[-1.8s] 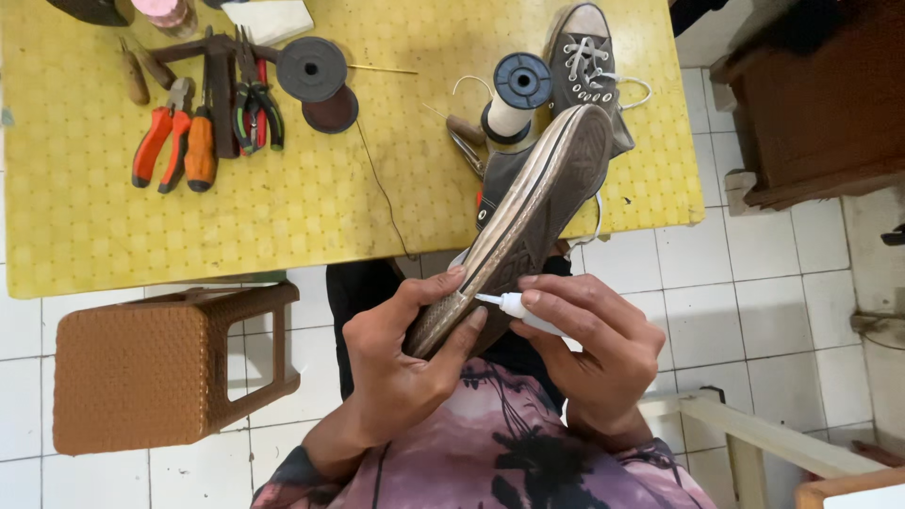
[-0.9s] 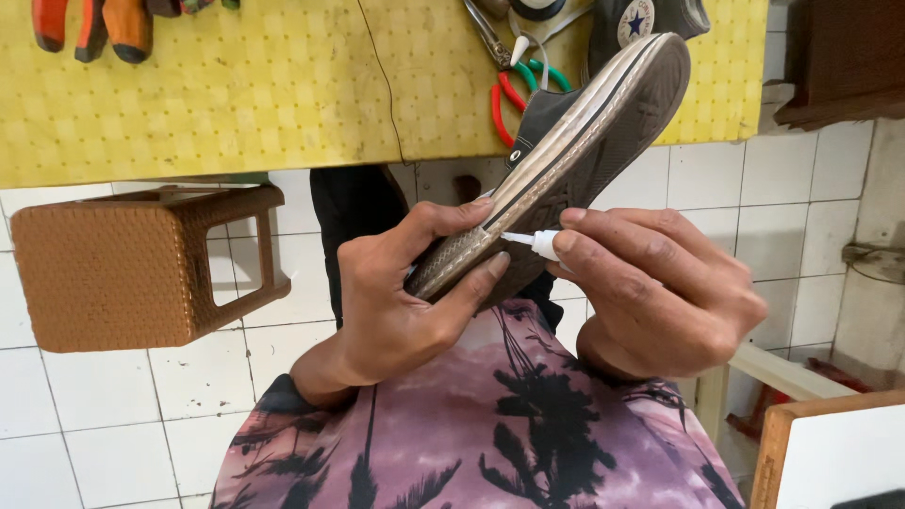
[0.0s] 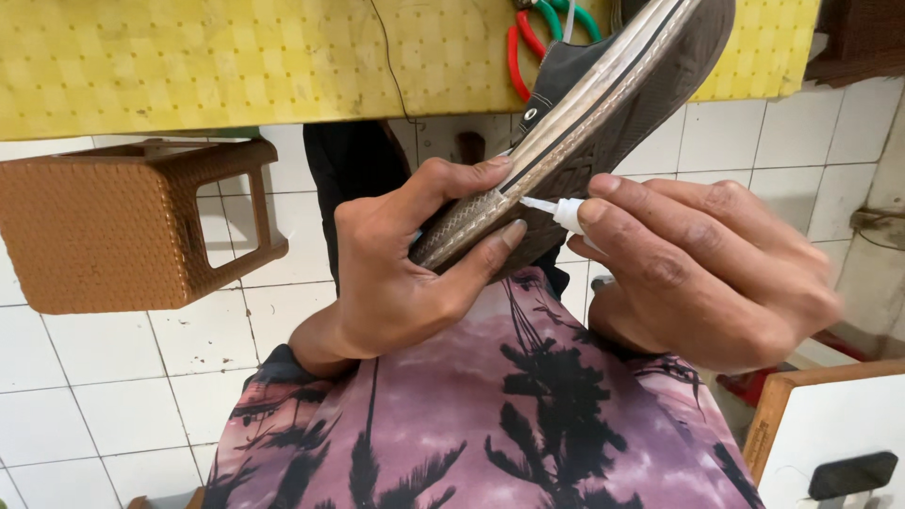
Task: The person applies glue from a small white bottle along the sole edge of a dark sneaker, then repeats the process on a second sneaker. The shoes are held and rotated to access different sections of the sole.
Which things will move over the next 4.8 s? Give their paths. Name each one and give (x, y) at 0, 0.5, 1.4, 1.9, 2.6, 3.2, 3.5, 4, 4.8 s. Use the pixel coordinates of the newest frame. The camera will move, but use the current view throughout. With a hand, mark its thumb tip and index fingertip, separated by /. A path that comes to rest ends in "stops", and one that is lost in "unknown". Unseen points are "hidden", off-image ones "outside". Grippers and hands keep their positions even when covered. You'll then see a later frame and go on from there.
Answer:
dark high-top sneaker with brown sole: (587, 120) (587, 123) (594, 125) (663, 111) (637, 114) (638, 119) (636, 120) (638, 115) (630, 110)
small white glue bottle: (580, 219) (580, 223) (585, 226) (725, 232) (714, 221) (723, 233) (717, 232) (706, 231) (701, 225)
left hand: (520, 237)/(497, 186) (521, 239)/(502, 186) (526, 241)/(503, 189) (530, 248)/(503, 162) (493, 224)/(513, 175) (496, 241)/(500, 198) (500, 234)/(492, 230) (500, 232)/(491, 226) (493, 224)/(481, 225)
right hand: (572, 241)/(588, 220) (585, 229)/(593, 227) (592, 231)/(595, 231) (734, 278)/(756, 222) (731, 264)/(740, 220) (746, 272)/(755, 231) (740, 266)/(747, 228) (714, 262)/(735, 224) (687, 240)/(729, 220)

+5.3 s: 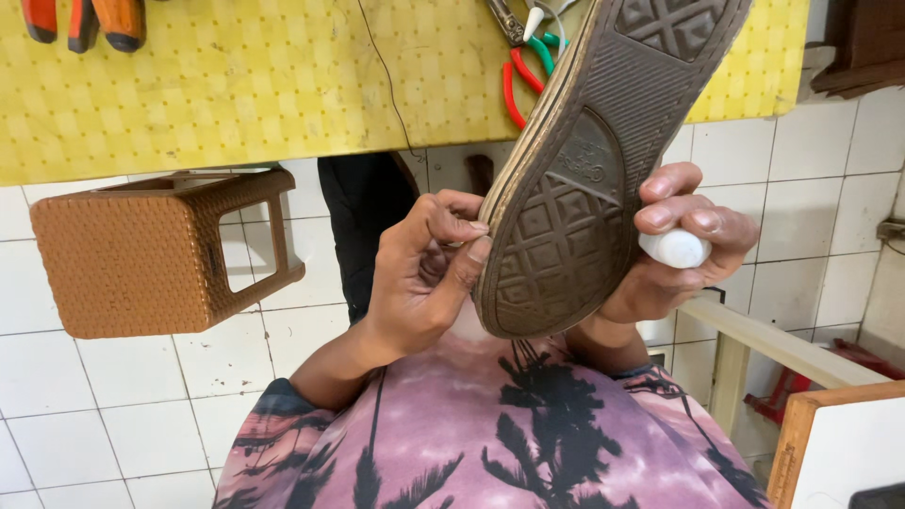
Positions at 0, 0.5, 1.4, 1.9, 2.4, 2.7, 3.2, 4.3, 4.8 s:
dark high-top sneaker with brown sole: (605, 144) (599, 147) (595, 149) (592, 146) (587, 142) (585, 141) (575, 137) stops
small white glue bottle: (676, 247) (671, 249) (662, 253) (659, 251) (657, 240) (659, 237) (653, 232) (647, 236) (644, 235)
left hand: (483, 253)/(473, 252) (480, 258)/(469, 256) (480, 274)/(471, 267) (479, 279)/(470, 272) (473, 272)/(465, 265) (470, 271)/(462, 262) (454, 260)/(456, 261) (467, 268)/(454, 268) (466, 266)/(456, 266)
right hand: (667, 270)/(697, 239) (668, 273)/(693, 240) (664, 276)/(681, 252) (672, 281)/(677, 247) (672, 275)/(672, 233) (674, 274)/(672, 232) (661, 273)/(665, 226) (651, 268)/(661, 230) (648, 273)/(657, 228)

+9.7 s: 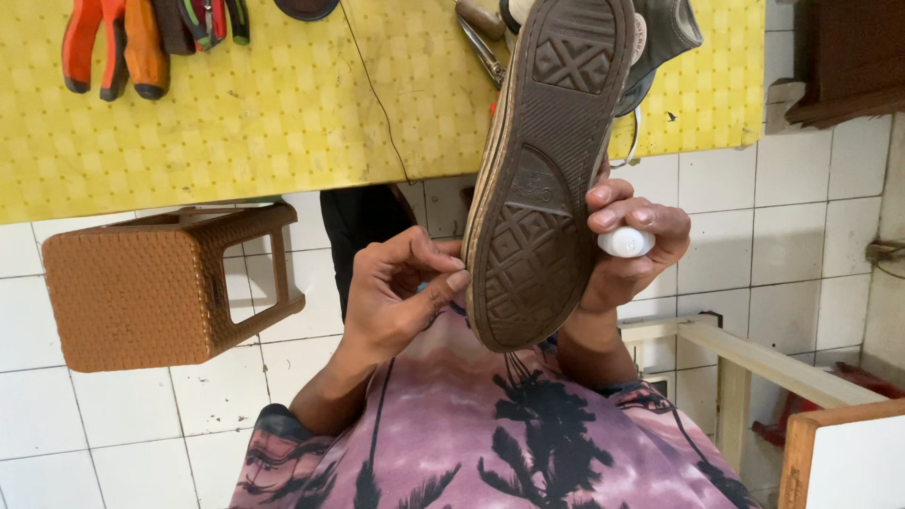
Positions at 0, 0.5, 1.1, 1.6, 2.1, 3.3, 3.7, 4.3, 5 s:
dark high-top sneaker with brown sole: (547, 164) (544, 164) (498, 158) (421, 143) (423, 157) (458, 161) (467, 152) (466, 143) (465, 141)
small white glue bottle: (625, 242) (624, 234) (636, 229) (609, 269) (602, 269) (573, 250) (567, 248) (574, 257) (587, 242)
left hand: (469, 285)/(461, 277) (473, 268)/(499, 211) (447, 252)/(479, 210) (351, 228)/(453, 166) (362, 256)/(466, 184) (441, 286)/(424, 211) (442, 259)/(455, 197) (447, 260)/(417, 197) (465, 267)/(461, 203)
right hand: (646, 286)/(639, 233) (650, 277)/(638, 223) (668, 278)/(650, 218) (648, 276)/(590, 255) (608, 299)/(608, 268) (589, 266)/(566, 238) (570, 261)/(561, 228) (570, 260)/(565, 237) (581, 239)/(581, 221)

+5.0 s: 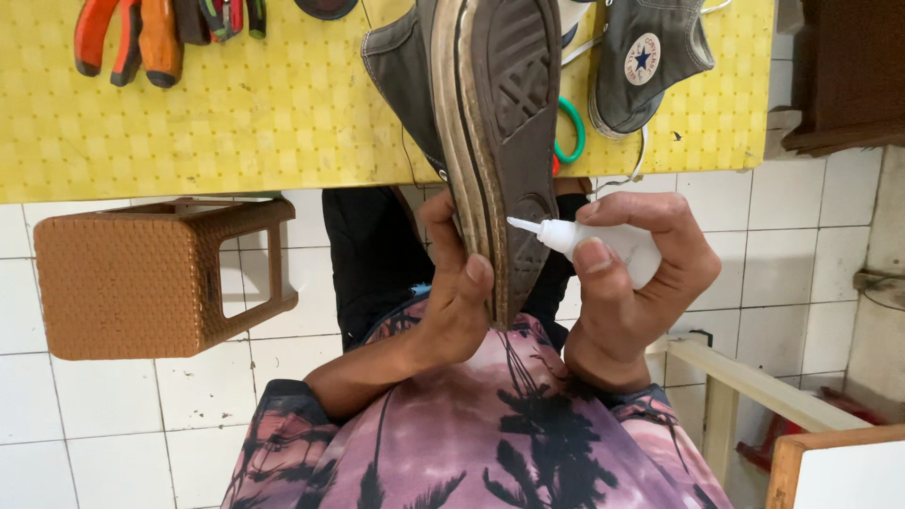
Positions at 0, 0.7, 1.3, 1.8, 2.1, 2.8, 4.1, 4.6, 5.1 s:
dark high-top sneaker with brown sole: (481, 141) (482, 143) (480, 143) (476, 144) (476, 145) (471, 142) (439, 137) stops
small white glue bottle: (600, 247) (604, 251) (604, 253) (602, 255) (602, 256) (598, 260) (574, 282) stops
left hand: (475, 267)/(472, 204) (480, 272)/(474, 209) (480, 275)/(472, 211) (476, 277)/(470, 212) (475, 276)/(470, 213) (471, 277)/(466, 213) (446, 262)/(409, 188) (442, 263)/(423, 191) (440, 261)/(423, 190)
right hand: (595, 244)/(593, 227) (596, 249)/(596, 233) (598, 249)/(597, 233) (594, 253)/(596, 236) (596, 250)/(597, 235) (589, 258)/(590, 240) (555, 284)/(561, 267) (553, 288)/(556, 267) (553, 291)/(558, 271)

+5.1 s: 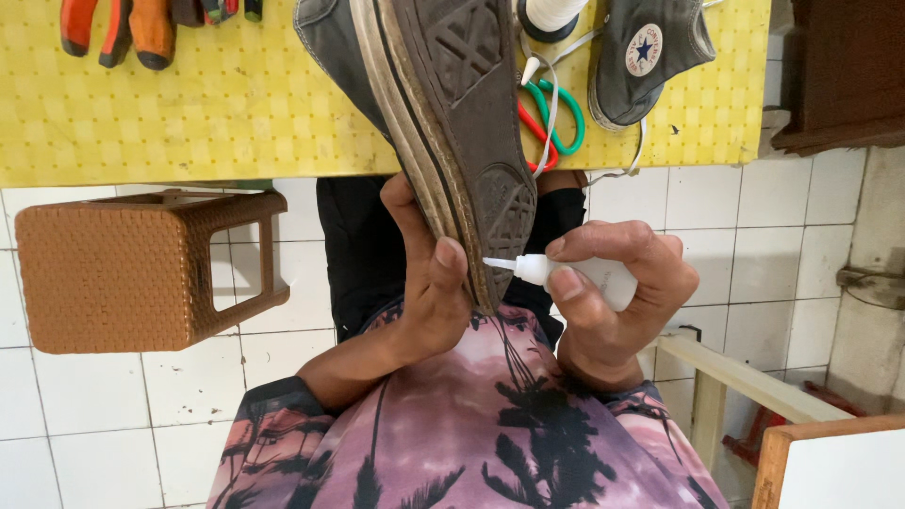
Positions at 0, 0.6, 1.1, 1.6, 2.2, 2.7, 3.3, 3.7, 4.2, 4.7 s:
dark high-top sneaker with brown sole: (440, 124) (440, 124) (440, 125) (443, 126) (442, 125) (439, 124) (443, 120) (437, 117) (435, 114) (428, 110)
small white glue bottle: (578, 276) (577, 274) (578, 270) (583, 267) (581, 270) (579, 272) (574, 277) (568, 280) (565, 281) (563, 285)
left hand: (445, 249)/(426, 178) (449, 247)/(433, 183) (450, 248)/(434, 182) (452, 247)/(430, 177) (451, 249)/(429, 181) (450, 247)/(426, 177) (441, 237)/(421, 167) (433, 226)/(396, 156) (438, 207)/(403, 140) (419, 208)/(401, 138)
right hand: (558, 280)/(563, 260) (561, 274)/(562, 260) (564, 270)/(562, 256) (568, 265)/(564, 252) (568, 265)/(563, 258) (565, 269)/(564, 258) (558, 276)/(558, 265) (548, 275)/(549, 268) (542, 278)/(542, 267) (533, 277)/(534, 270)

